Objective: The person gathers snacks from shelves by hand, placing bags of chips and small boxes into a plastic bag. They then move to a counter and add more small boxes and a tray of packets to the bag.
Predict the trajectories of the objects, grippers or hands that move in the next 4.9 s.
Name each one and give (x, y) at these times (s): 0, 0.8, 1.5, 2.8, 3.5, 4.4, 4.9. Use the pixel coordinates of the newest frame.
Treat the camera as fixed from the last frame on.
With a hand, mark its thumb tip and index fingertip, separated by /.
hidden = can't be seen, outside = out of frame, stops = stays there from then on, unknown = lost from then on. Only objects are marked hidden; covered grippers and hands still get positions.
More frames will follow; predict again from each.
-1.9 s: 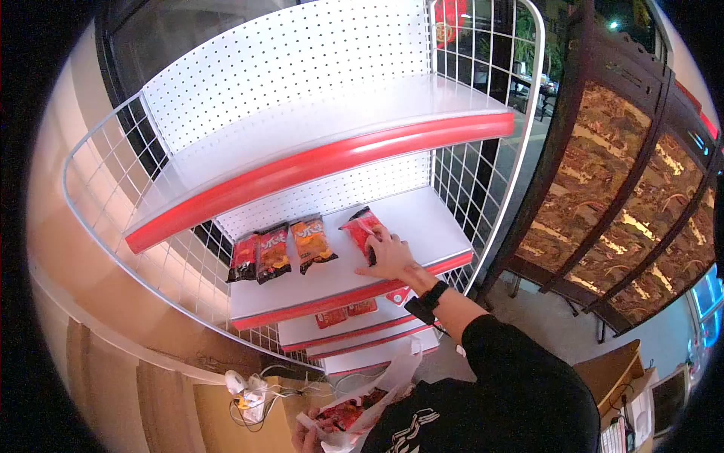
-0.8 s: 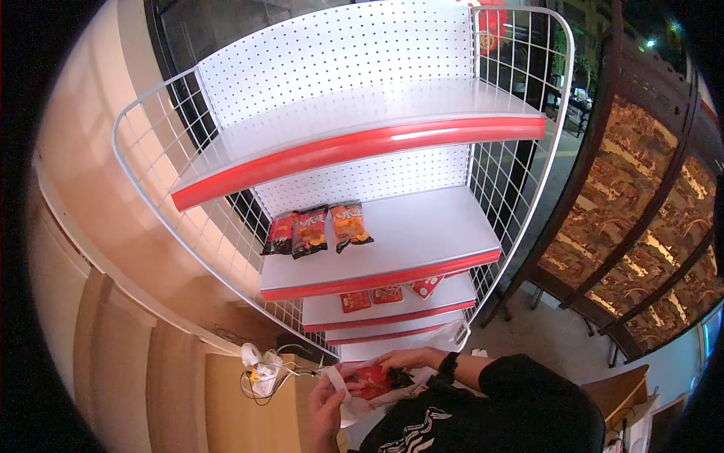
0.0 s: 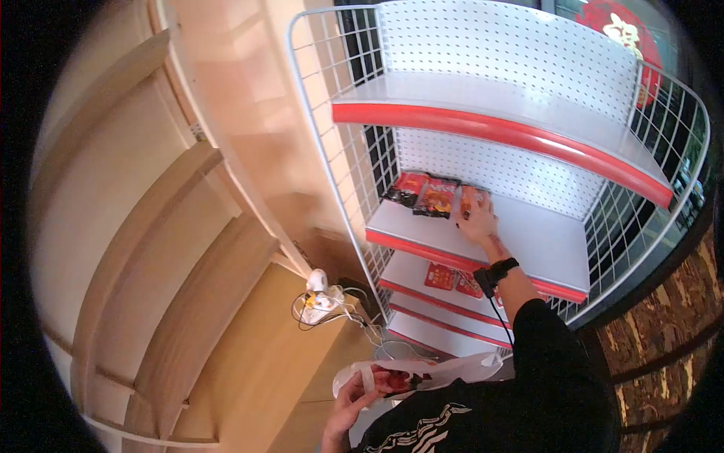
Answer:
orange chip bag: (472, 203) (470, 263) (371, 359) hidden hidden (362, 373) hidden
red and black chip bag: (437, 197) (437, 197) (437, 197) (479, 230) (426, 352) hidden hidden
white plastic bag of chips: (407, 381) (393, 377) (403, 348) (376, 359) (391, 353) (392, 361) (377, 384)
left hand: (376, 392)/(375, 369) (342, 382)/(342, 363) (362, 364)/(361, 340) (328, 377)/(331, 360) (348, 365)/(347, 344) (354, 386)/(351, 364) (342, 407)/(339, 388)
right hand: (455, 214)/(471, 194) (489, 273)/(485, 248) (394, 352)/(390, 353) (482, 238)/(489, 227) (436, 348)/(429, 337) (409, 224)/(415, 208) (384, 202)/(393, 191)

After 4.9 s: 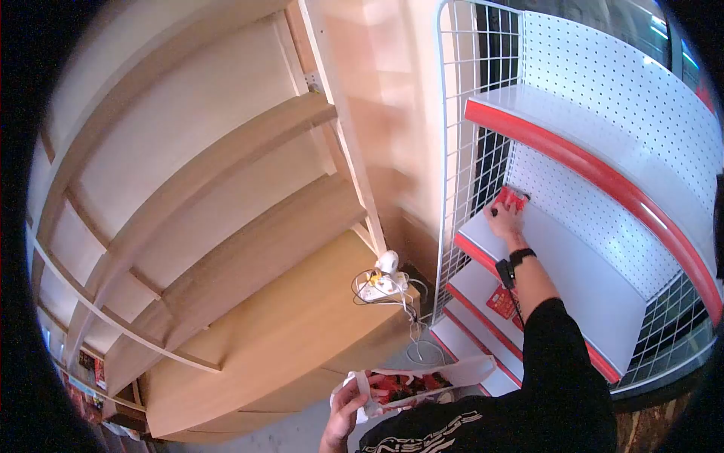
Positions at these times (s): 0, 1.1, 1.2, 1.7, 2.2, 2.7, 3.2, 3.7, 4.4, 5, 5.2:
orange chip bag: hidden (413, 360) (421, 359) (429, 374) (397, 399) (332, 452) hidden hidden hidden hidden hidden
red chip bag with black ends: (510, 202) (459, 377) (458, 366) (481, 355) (456, 377) (374, 428) outside outside outside outside outside
white plastic bag of chips: (409, 386) (444, 355) (450, 353) (451, 363) (428, 388) (358, 443) outside outside outside outside outside
left hand: (367, 395)/(372, 375) (397, 367)/(397, 345) (407, 367)/(406, 345) (416, 371)/(410, 353) (387, 404)/(385, 383) outside/(311, 450) outside outside outside outside outside
right hand: (482, 212)/(494, 204) (468, 375)/(457, 367) (460, 372)/(454, 369) (497, 346)/(503, 336) (484, 367)/(488, 371) (403, 414)/(406, 418) outside (250, 427)/(256, 432) (213, 421)/(214, 424) (202, 438)/(202, 439) (193, 449)/(193, 449)

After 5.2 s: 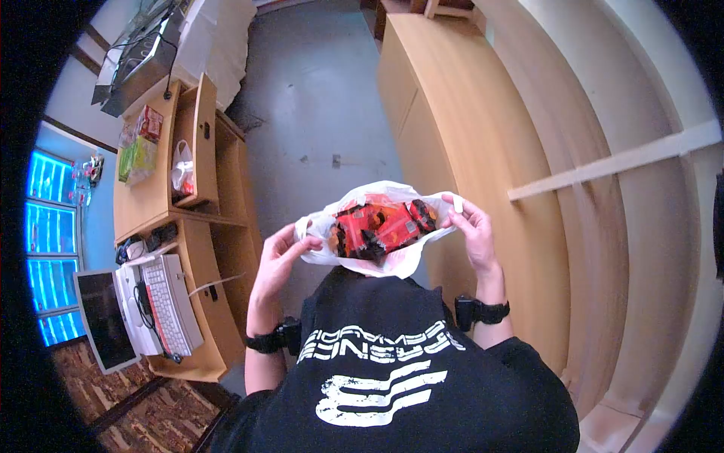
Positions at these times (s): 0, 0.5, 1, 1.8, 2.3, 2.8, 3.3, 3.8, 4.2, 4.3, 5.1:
red chip bag with black ends: (400, 224) (301, 167) hidden hidden hidden hidden hidden hidden hidden hidden hidden
white plastic bag of chips: (377, 229) (280, 173) (229, 168) (279, 77) (338, 38) (321, 23) outside outside outside outside outside
left hand: (311, 241)/(314, 227) (243, 205)/(248, 198) (243, 166)/(250, 159) (258, 82)/(262, 79) (277, 42)/(282, 41) (257, 30)/(259, 33) (263, 29)/(257, 25) (292, 22)/(291, 15) outside outside unknown
right hand: (450, 211)/(443, 197) (353, 147)/(352, 147) (245, 149)/(256, 157) (275, 74)/(274, 88) (324, 32)/(324, 38) (337, 12)/(335, 15) outside outside outside outside outside

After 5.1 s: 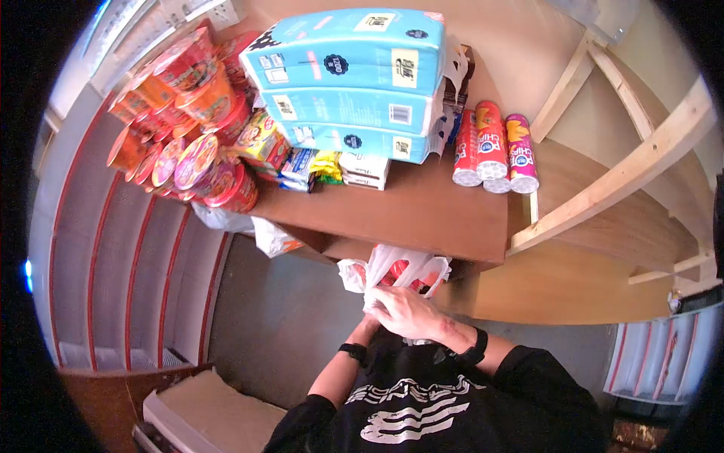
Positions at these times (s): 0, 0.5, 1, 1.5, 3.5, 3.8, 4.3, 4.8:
white plastic bag of chips: (396, 274) (363, 262) (366, 261) (378, 270) (374, 256) (374, 256) hidden hidden
right hand: (372, 309)/(374, 300) (369, 287)/(371, 274) (362, 300)/(362, 293) (397, 296)/(401, 288) (465, 426)/(461, 426) (456, 440)/(451, 440) (419, 439)/(419, 440) outside

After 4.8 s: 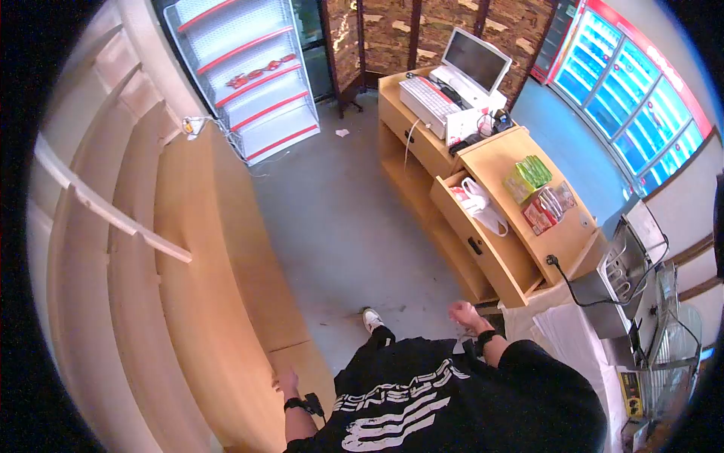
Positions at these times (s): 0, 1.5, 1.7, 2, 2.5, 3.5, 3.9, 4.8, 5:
white plastic bag with orange print: (477, 204) (468, 216) (461, 188) (381, 185) (354, 182) (328, 156) (306, 119) (281, 132) (285, 127)
left hand: (295, 373)/(275, 373) (315, 265)/(314, 270) (316, 249)/(314, 255) (359, 176)/(367, 188) (344, 173)/(343, 174) (304, 152)/(306, 157) (274, 154)/(273, 162) (272, 141)/(270, 140) (260, 151)/(257, 152)
right hand: (450, 311)/(451, 312) (467, 215)/(471, 211) (469, 183)/(467, 188) (405, 180)/(407, 188) (439, 213)/(441, 221) (361, 116)/(353, 121) (319, 105)/(319, 106) (290, 100)/(295, 101) (305, 84)/(309, 87)

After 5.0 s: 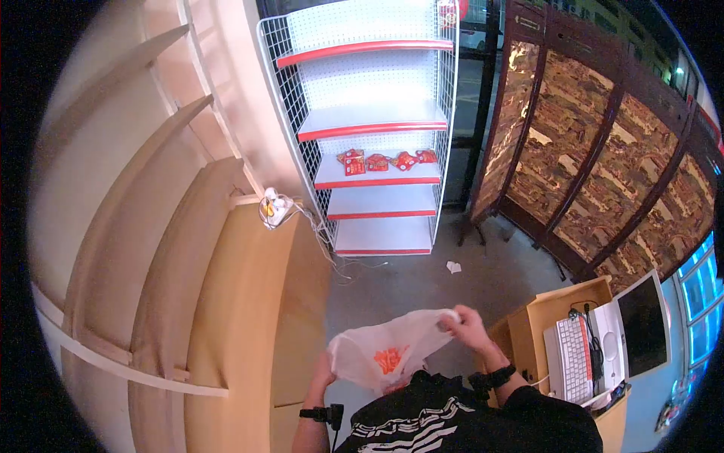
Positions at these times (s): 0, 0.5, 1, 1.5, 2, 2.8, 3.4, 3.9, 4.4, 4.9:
white plastic bag with orange print: (388, 352) (404, 343) (412, 347) (406, 353) (409, 375) (355, 271) (401, 318) (372, 270) (346, 245) (345, 229)
left hand: (343, 366)/(339, 358) (327, 359)/(324, 351) (324, 374)/(322, 369) (336, 384)/(334, 372) (337, 377)/(341, 382) (348, 343)/(346, 339) (352, 312)/(349, 312) (337, 269)/(327, 267) (333, 250)/(321, 252) (331, 237)/(317, 244)
right hand: (443, 322)/(446, 323) (478, 304)/(475, 308) (492, 307)/(488, 303) (483, 309)/(474, 302) (476, 326)/(472, 337) (447, 313)/(437, 299) (446, 300)/(442, 293) (424, 268)/(426, 261) (410, 234)/(412, 227) (408, 177)/(414, 167)

